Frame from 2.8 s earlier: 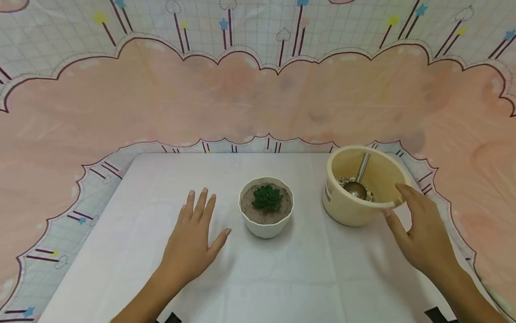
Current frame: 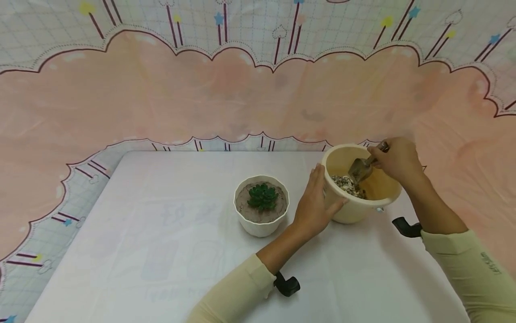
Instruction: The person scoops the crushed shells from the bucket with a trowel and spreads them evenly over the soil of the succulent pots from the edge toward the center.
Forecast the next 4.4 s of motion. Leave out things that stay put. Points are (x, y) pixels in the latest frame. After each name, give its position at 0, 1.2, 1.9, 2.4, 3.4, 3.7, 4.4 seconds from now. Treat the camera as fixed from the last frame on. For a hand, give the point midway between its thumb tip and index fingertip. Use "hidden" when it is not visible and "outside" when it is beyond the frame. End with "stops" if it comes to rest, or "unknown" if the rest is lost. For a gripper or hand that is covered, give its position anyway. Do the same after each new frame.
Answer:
metal scoop trowel: (364, 166) (351, 170) (345, 175) (345, 184) (357, 177) (357, 176) (362, 167)
right hand: (364, 154) (353, 155) (345, 162) (346, 171) (365, 165) (366, 163) (379, 159)

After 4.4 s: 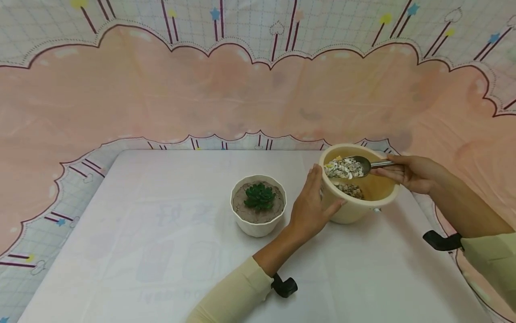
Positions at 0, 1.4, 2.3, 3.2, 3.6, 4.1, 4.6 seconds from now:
metal scoop trowel: (360, 166) (375, 165) (338, 173) (317, 177) (315, 178) (312, 177) (307, 177)
left hand: (326, 182) (325, 181) (280, 181) (248, 193) (248, 194) (248, 197) (249, 199)
right hand: (377, 158) (395, 163) (361, 167) (336, 166) (334, 168) (331, 167) (326, 165)

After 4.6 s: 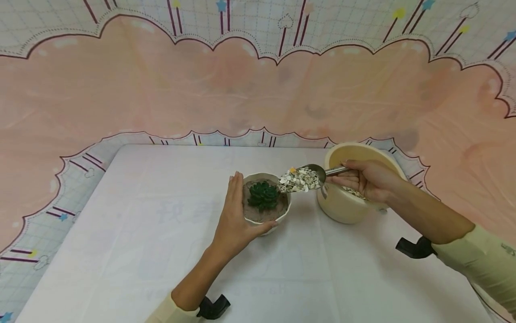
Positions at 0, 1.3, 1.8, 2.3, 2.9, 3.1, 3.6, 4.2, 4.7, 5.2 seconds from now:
right hand: (333, 164) (329, 163) (329, 163) (329, 161) (330, 161) (330, 161) (329, 157) stops

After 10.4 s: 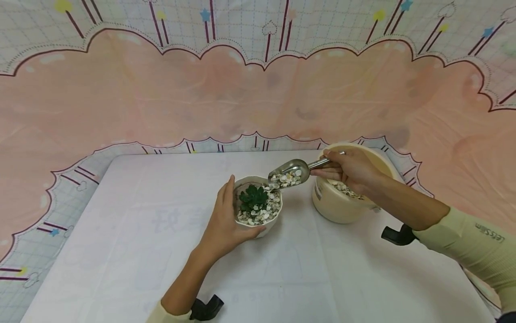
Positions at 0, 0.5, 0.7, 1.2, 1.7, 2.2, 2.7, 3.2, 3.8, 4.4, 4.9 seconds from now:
metal scoop trowel: (297, 170) (296, 170) (296, 170) (296, 169) (296, 169) (298, 171) (295, 168) (292, 165) (300, 160) (352, 150) (342, 167)
left hand: (244, 201) (243, 201) (243, 201) (242, 200) (242, 200) (241, 200) (240, 199) (240, 199) (241, 195) (274, 206) (322, 197)
right hand: (316, 154) (316, 154) (316, 154) (316, 154) (316, 154) (317, 155) (316, 152) (312, 152) (323, 144) (372, 131) (341, 150)

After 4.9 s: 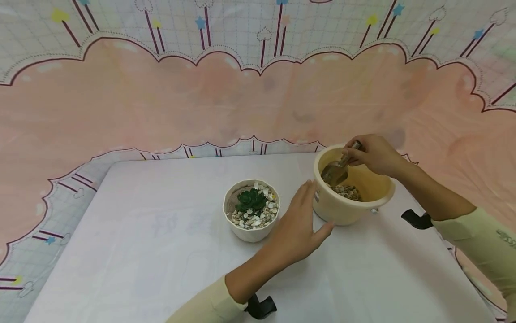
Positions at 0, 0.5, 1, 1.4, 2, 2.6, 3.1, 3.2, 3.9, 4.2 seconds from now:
metal scoop trowel: (339, 169) (336, 175) (348, 175) (356, 179) (361, 187) (358, 190) (343, 188) (342, 187) (343, 177) (345, 173)
left hand: (320, 200) (324, 188) stops
right hand: (338, 152) (328, 165) (340, 160) (350, 163) (358, 170) (355, 173) (343, 171) (343, 171) (353, 161) (359, 157)

